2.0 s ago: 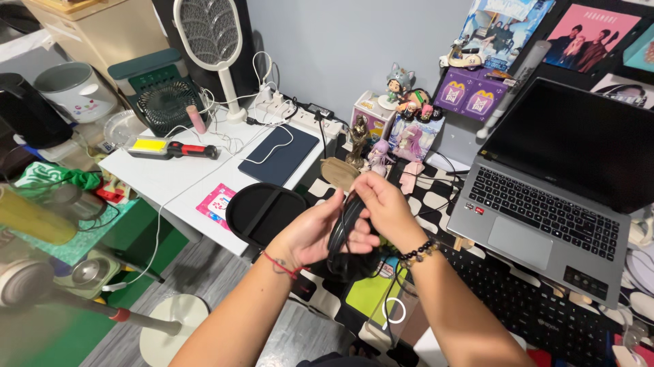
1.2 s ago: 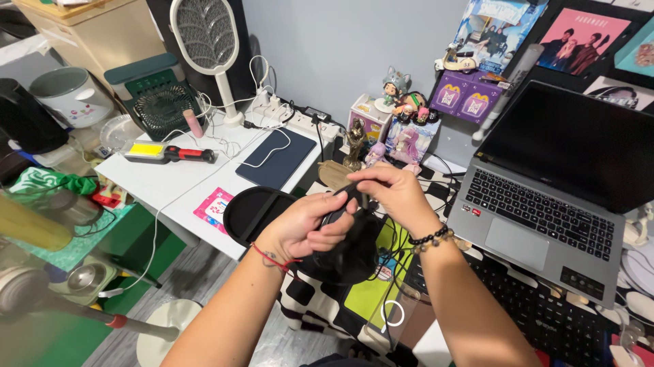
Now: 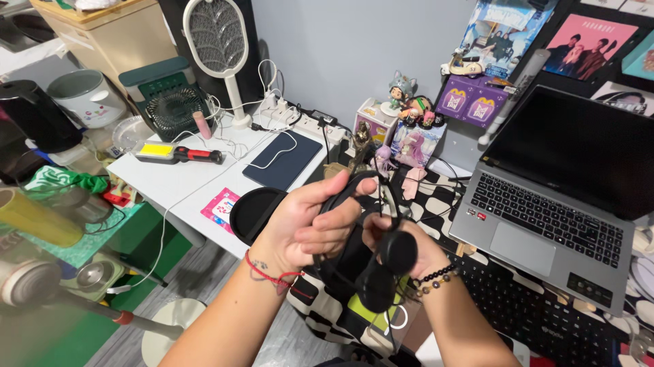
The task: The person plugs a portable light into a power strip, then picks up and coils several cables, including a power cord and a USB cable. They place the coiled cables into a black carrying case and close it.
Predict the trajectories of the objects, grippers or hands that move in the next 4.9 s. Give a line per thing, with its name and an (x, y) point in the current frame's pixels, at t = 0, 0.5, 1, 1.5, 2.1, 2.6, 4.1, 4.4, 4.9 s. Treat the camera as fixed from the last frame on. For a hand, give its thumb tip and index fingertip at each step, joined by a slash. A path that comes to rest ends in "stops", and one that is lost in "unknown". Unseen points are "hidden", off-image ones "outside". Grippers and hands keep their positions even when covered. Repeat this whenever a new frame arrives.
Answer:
black wired headset: (368, 240) (375, 271) (382, 271) (316, 159) (352, 192) (345, 232) (353, 258) (353, 247) (342, 190)
left hand: (341, 173)/(366, 188) (372, 209)/(397, 233) (385, 210)/(415, 244) (266, 79)/(291, 72) (363, 173)/(370, 187) (321, 187)/(328, 217) (357, 238)/(348, 249) (338, 217)/(340, 236) (301, 153)/(317, 160)
right hand: (379, 218)/(370, 228) (386, 214)/(373, 232) (409, 208)/(395, 208) (352, 262)/(345, 266) (373, 188)/(374, 189) (391, 203)/(388, 203) (417, 203)/(393, 195) (418, 190)/(412, 186) (346, 251)/(338, 247)

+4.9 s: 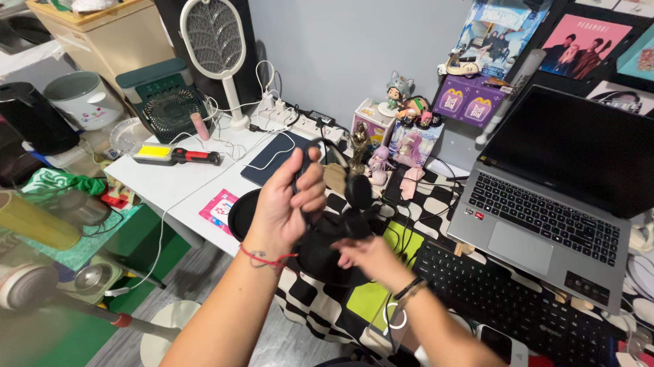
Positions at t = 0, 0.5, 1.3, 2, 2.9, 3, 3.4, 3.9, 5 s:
black wired headset: (337, 189) (330, 195) (340, 240) (340, 232) (295, 218) (291, 217) (288, 232) (277, 241) (265, 225)
left hand: (296, 152)/(312, 158) (339, 194)/(343, 199) (352, 225)/(349, 225) (346, 201)/(347, 189) (242, 207)/(244, 208) (241, 220)/(240, 219) (255, 235)/(250, 232) (250, 219)/(256, 220) (237, 214)/(234, 221)
right hand: (342, 249)/(334, 246) (345, 223)/(343, 217) (354, 232)/(334, 193) (351, 204)/(345, 185) (304, 182)/(294, 180) (294, 180)/(284, 180) (276, 204)/(268, 210) (268, 216)/(277, 218) (272, 203)/(269, 201)

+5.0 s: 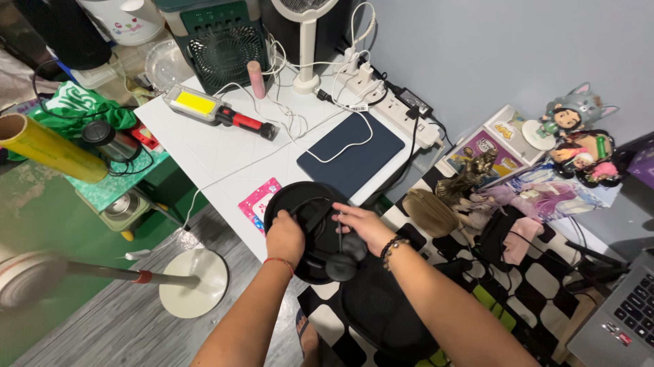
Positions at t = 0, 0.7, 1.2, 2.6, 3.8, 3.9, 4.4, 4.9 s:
black wired headset: (327, 243) (316, 235) (352, 258) stops
black USB cable with inline controller: (453, 268) (453, 268) (453, 268) (553, 311) (462, 328) (454, 277) (369, 206) (487, 327)
left hand: (294, 214)/(288, 219) (285, 215)/(266, 212) (346, 297)/(354, 275) (494, 281)/(506, 269) (528, 302)/(520, 306) (508, 238)/(502, 252) (358, 136)/(364, 157) (527, 275)/(527, 299)
right hand: (340, 216)/(334, 206) (330, 264)/(341, 238) (418, 345)/(410, 329) (563, 284)/(550, 282) (527, 330)/(526, 324) (550, 324)/(550, 320) outside/(653, 318) (514, 293)/(525, 254)

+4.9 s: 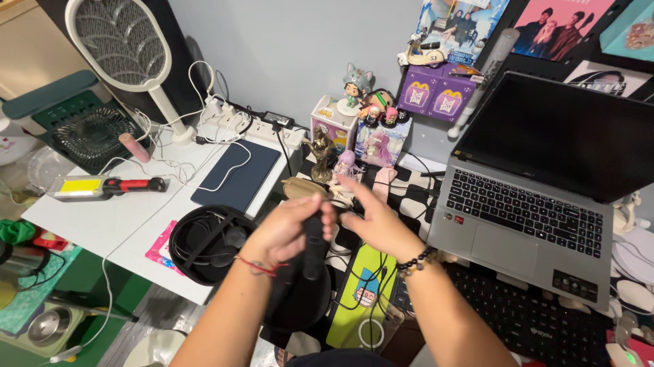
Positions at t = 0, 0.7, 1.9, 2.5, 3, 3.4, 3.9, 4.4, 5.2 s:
black USB cable with inline controller: (314, 245) (323, 193) (340, 236) (312, 165) (293, 157) (315, 248) (321, 188) (334, 239) (333, 209)
left hand: (318, 196)/(326, 212) (329, 166)/(331, 168) (358, 195)/(364, 215) (258, 102)/(272, 108) (283, 134)/(288, 143) (322, 190)/(329, 220) (289, 120)/(300, 125) (350, 200)/(352, 217) (334, 176)/(326, 187)
right hand: (349, 220)/(346, 190) (344, 245)/(340, 246) (375, 191)/(372, 195) (330, 255)/(328, 257) (344, 272)/(331, 276) (394, 147)/(383, 156) (323, 255)/(318, 269) (372, 183)/(367, 188) (346, 230)/(343, 238)

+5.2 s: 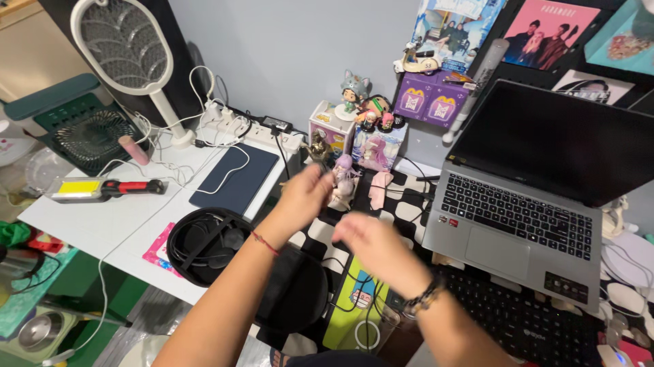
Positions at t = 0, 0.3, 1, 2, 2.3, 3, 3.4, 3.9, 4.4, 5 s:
black USB cable with inline controller: (329, 209) (342, 236) (342, 213) (340, 252) (337, 245) (318, 284) (307, 285) (303, 319) (304, 284) (296, 288)
left hand: (331, 177)/(322, 188) (350, 198)/(357, 224) (308, 154)/(324, 162) (350, 236)/(349, 250) (338, 233)/(337, 235) (287, 266)/(281, 261) (277, 289)/(271, 280) (284, 289)/(271, 279) (279, 285)/(270, 280) (287, 266)/(286, 261)
right hand: (342, 230)/(340, 238) (361, 192)/(361, 194) (323, 248)/(314, 254) (352, 241)/(334, 211) (335, 257)/(331, 223) (311, 268)/(317, 268) (311, 258)/(318, 258) (296, 296)/(300, 297) (314, 260)/(317, 261) (300, 273)/(304, 278)

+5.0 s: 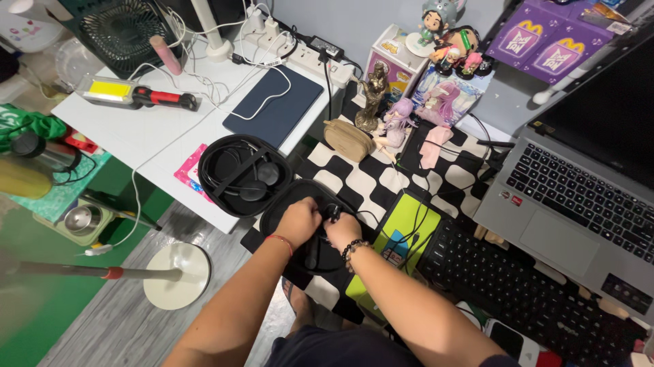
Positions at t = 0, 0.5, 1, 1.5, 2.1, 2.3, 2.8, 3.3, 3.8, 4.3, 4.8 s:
black carrying case: (279, 198) (279, 198) (279, 198) (279, 198) (275, 207) (269, 204) (275, 206) (291, 212) stops
black USB cable with inline controller: (320, 234) (321, 234) (315, 240) (314, 239) (301, 232) (286, 226) (295, 231) (304, 235) (318, 241) stops
thin black cable: (409, 232) (409, 232) (409, 232) (409, 232) (409, 232) (391, 243) (414, 232) (362, 222) (374, 206) (406, 226) (434, 274)
left hand: (315, 212)/(314, 208) (316, 215)/(313, 210) (314, 216)/(311, 212) (312, 222)/(310, 217) (300, 216)/(299, 212) (283, 206)/(285, 204) (297, 215)/(297, 215) (313, 182)/(358, 206) (321, 154)/(333, 152) (350, 181)/(352, 150) (392, 277)/(412, 264)
right hand: (327, 221)/(329, 227) (327, 207)/(342, 206) (320, 210)/(318, 218) (302, 265)/(321, 232) (332, 254)/(322, 240) (389, 260)/(386, 248) (408, 233)/(409, 235) (335, 294)/(337, 289) (397, 255)/(389, 242) (447, 305)/(442, 295) (425, 290)/(426, 290)

